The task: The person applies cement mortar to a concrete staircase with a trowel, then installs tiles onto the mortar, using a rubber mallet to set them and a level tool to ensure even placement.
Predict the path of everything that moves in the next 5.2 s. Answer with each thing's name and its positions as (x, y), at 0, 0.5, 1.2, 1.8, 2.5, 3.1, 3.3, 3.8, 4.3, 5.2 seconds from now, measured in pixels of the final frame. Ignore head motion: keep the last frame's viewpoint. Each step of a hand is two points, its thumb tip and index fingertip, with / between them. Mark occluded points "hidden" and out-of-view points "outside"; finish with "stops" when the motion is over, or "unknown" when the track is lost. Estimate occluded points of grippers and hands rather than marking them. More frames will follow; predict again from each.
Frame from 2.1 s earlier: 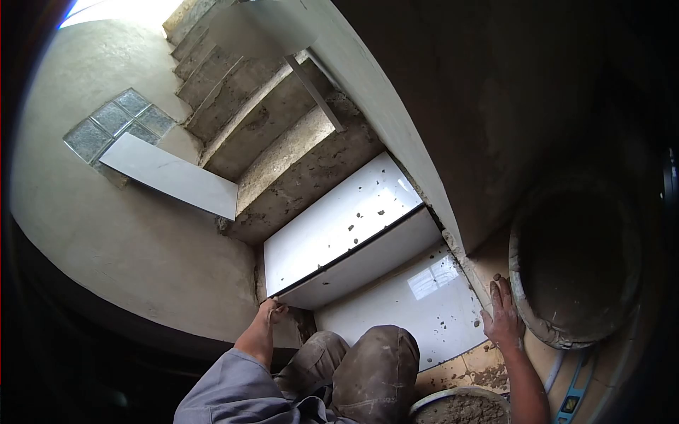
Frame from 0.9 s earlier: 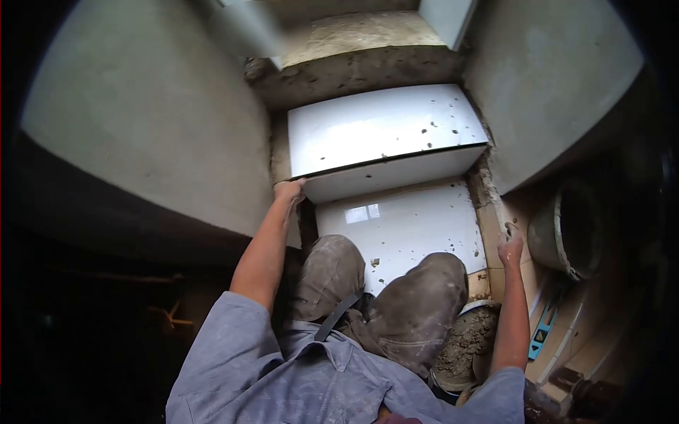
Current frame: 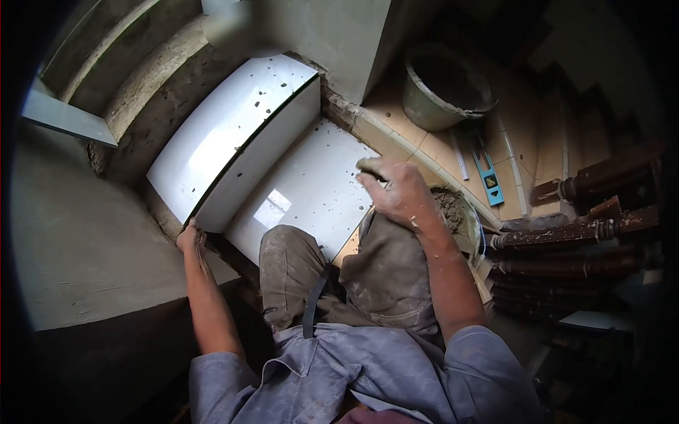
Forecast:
white rectangular tile with beige back: (260, 155) (260, 160) (266, 161) (267, 159) (281, 180) (293, 198) stops
wooden-handled trowel: (474, 270) (474, 270) (474, 270) (474, 270) (474, 270) (474, 270) (469, 277) (506, 227) (462, 80) (464, 85)
bucket of thick mortar: (456, 220) (457, 218) (458, 220) (425, 200) (444, 206) (430, 209) stops
left hand: (194, 217)/(197, 225) (193, 217)/(195, 225) (198, 219)/(201, 220) (199, 221)/(202, 219) (219, 250)/(221, 248) (263, 275)/(252, 265) (268, 277)/(261, 264) (268, 275)/(267, 270) (256, 271)/(257, 270) (250, 262)/(249, 264)
right hand: (368, 177)/(368, 167) (456, 260)/(465, 245) (462, 275)/(476, 263) (436, 202)/(445, 186) (393, 184)/(400, 170) (469, 250)/(481, 235) (467, 266)/(479, 260) (516, 255)/(517, 254) (467, 97)/(472, 95) (480, 89)/(476, 93)

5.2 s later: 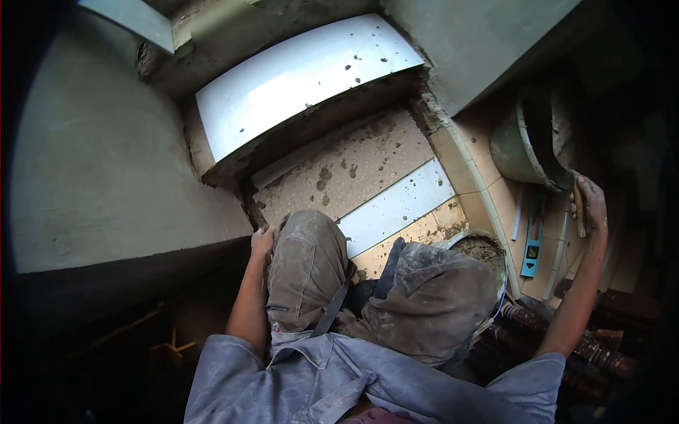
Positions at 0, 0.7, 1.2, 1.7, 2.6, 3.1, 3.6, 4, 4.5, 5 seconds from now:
wooden-handled trowel: (568, 161) (363, 168) (310, 222) (531, 165) (564, 179) (416, 155) (366, 180) (392, 161) (417, 163) (402, 186)
left hand: (272, 228)/(270, 228) (254, 238)/(243, 228) (261, 237)/(248, 228) (284, 217)/(277, 209) (301, 204)/(295, 196) (291, 211)/(283, 203) (266, 226)/(259, 219) (263, 231)/(256, 223) (275, 224)/(267, 216) (274, 220)/(267, 213)
right hand: (581, 177)/(573, 175) (385, 185)/(387, 177) (325, 228)/(329, 225) (557, 200)/(556, 188) (573, 188)/(566, 188) (446, 182)/(445, 166) (383, 198)/(387, 194) (395, 168)/(397, 176) (421, 173)/(419, 183) (435, 208)/(436, 199)

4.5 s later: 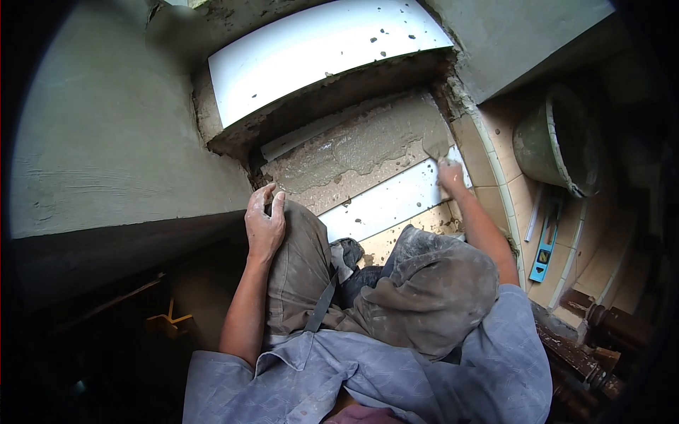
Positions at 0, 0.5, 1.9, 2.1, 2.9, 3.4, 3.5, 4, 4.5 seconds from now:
wooden-handled trowel: (437, 148) (420, 166) (462, 147) (342, 180) (322, 187) (423, 154) (394, 157) (369, 185) (530, 295)
left hand: (280, 194)/(273, 185) (279, 190)/(273, 183) (267, 183)/(263, 177) (254, 188)/(247, 180) (248, 197)/(238, 186) (246, 195)/(237, 184) (245, 194)/(237, 184) (247, 192)/(238, 183) (359, 204)/(356, 198)
right hand: (440, 159)/(437, 169) (453, 195)/(455, 185) (496, 184)/(491, 178) (378, 193)/(373, 180) (338, 201)/(340, 195) (425, 153)/(424, 161) (402, 170)/(402, 170) (391, 198)/(394, 195) (542, 327)/(547, 317)

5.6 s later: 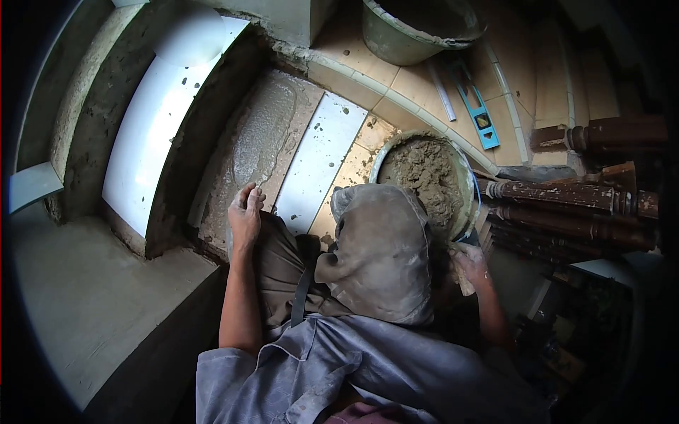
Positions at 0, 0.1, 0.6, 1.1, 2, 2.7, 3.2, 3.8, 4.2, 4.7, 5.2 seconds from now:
wooden-handled trowel: (452, 249) (452, 251) (399, 159) (292, 93) (290, 125) (482, 172) (444, 203) (460, 240) (459, 214) (259, 163) (227, 205)
left hand: (254, 191)/(256, 186) (253, 192)/(255, 186) (226, 214)/(222, 207) (207, 252)/(202, 246) (213, 240)/(208, 235) (222, 221)/(219, 217) (242, 199)/(238, 193) (240, 197)/(236, 192) (229, 206)/(226, 201) (199, 240)/(197, 236) (192, 270)/(190, 268)
right hand: (452, 252)/(449, 254) (454, 252)/(450, 255) (418, 187)/(417, 181) (305, 113)/(314, 107) (300, 151)/(308, 142) (513, 193)/(522, 186) (450, 223)/(457, 218) (461, 247)/(459, 244) (468, 237)/(465, 236) (293, 166)/(292, 155) (251, 195)/(241, 187)

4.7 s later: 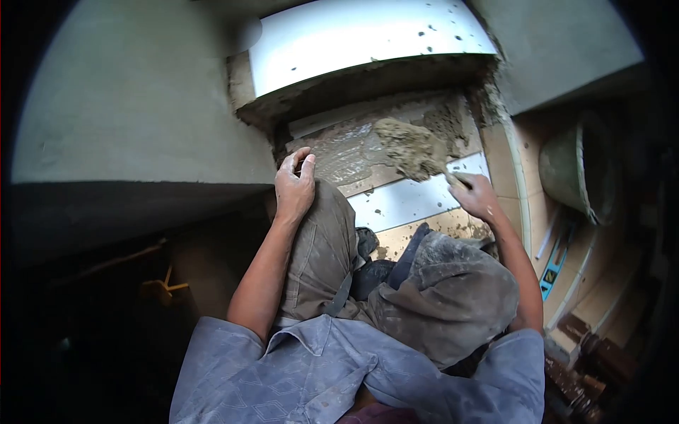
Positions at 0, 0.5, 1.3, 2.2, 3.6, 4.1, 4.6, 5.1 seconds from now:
wooden-handled trowel: (424, 157) (346, 152) (374, 156) (420, 162) (491, 342) (463, 191) (349, 163) (376, 163)
left hand: (310, 157)/(307, 151) (273, 174)/(269, 168) (289, 169)/(284, 163) (309, 161)/(304, 154) (374, 154)/(368, 149) (307, 141)/(304, 137) (282, 151)/(280, 145) (285, 150)/(283, 145)
right hand: (451, 190)/(452, 180) (376, 168)/(373, 152) (389, 182)/(393, 180) (427, 179)/(427, 187) (490, 352)/(484, 354) (486, 228)/(488, 219) (378, 196)/(383, 193) (392, 188)/(400, 182)

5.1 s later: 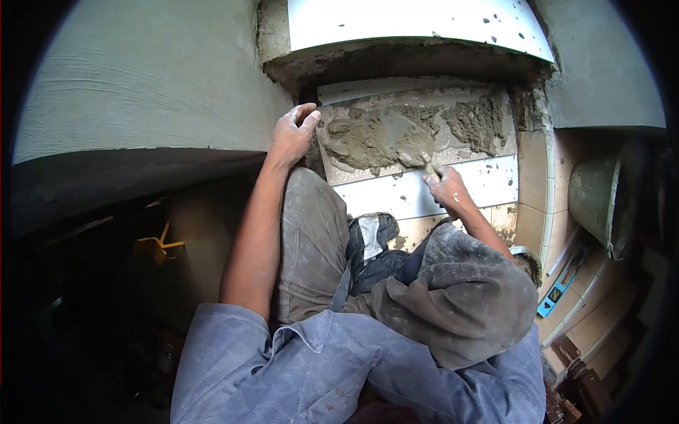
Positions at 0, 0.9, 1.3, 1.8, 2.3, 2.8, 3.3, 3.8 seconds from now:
wooden-handled trowel: (412, 145) (468, 139) (469, 142) (471, 139) (503, 149) (526, 151) (527, 162) (522, 161)
left hand: (317, 114)/(314, 110) (316, 113)/(313, 108) (316, 114)/(312, 108) (316, 114)/(314, 110) (321, 114)/(319, 112) (477, 125)/(474, 124) (479, 123)/(477, 121) (467, 121)/(461, 116)
right hand: (425, 176)/(433, 171) (478, 164)/(478, 173) (475, 162)/(470, 168) (472, 159)/(465, 162) (505, 172)/(505, 176) (519, 181)/(514, 185) (519, 189)/(513, 193) (514, 190)/(515, 192)

